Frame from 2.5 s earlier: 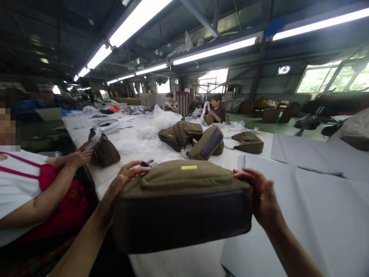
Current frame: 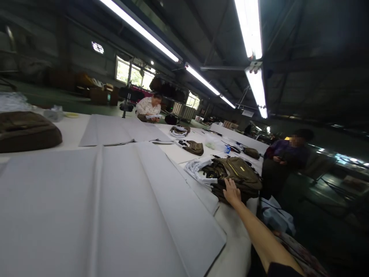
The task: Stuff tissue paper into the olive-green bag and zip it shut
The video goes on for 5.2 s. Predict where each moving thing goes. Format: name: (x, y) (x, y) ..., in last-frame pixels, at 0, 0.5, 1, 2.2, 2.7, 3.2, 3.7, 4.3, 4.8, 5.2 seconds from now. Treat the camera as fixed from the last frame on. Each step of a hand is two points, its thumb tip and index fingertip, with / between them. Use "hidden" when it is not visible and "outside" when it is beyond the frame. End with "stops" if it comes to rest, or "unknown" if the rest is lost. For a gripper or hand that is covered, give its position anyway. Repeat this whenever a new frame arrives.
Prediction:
olive-green bag with gold zipper and wrapped handle: (241, 172) (250, 174) hidden hidden hidden hidden hidden hidden hidden hidden
right hand: (226, 189)/(224, 180) (235, 160)/(235, 162) unknown

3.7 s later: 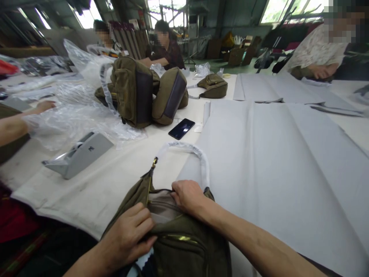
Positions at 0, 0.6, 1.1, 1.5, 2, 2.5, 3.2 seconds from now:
olive-green bag with gold zipper and wrapped handle: (173, 239) (151, 205) (154, 203) (155, 204) (157, 198) (142, 191) (133, 202)
coiled black strap: (144, 260) (105, 221) (108, 195) (164, 158) (155, 154) stops
left hand: (150, 230)/(151, 233) (119, 194)/(124, 193) (114, 196)/(116, 179) (150, 145)/(151, 147) (141, 178)/(145, 178) (137, 169)/(136, 173) (161, 202)/(164, 191)
right hand: (174, 193)/(175, 193) (155, 162)/(156, 161) (157, 173)/(160, 170) (158, 171)/(172, 146) (163, 164)/(160, 160) (203, 181)/(207, 173) (201, 168)/(200, 169)

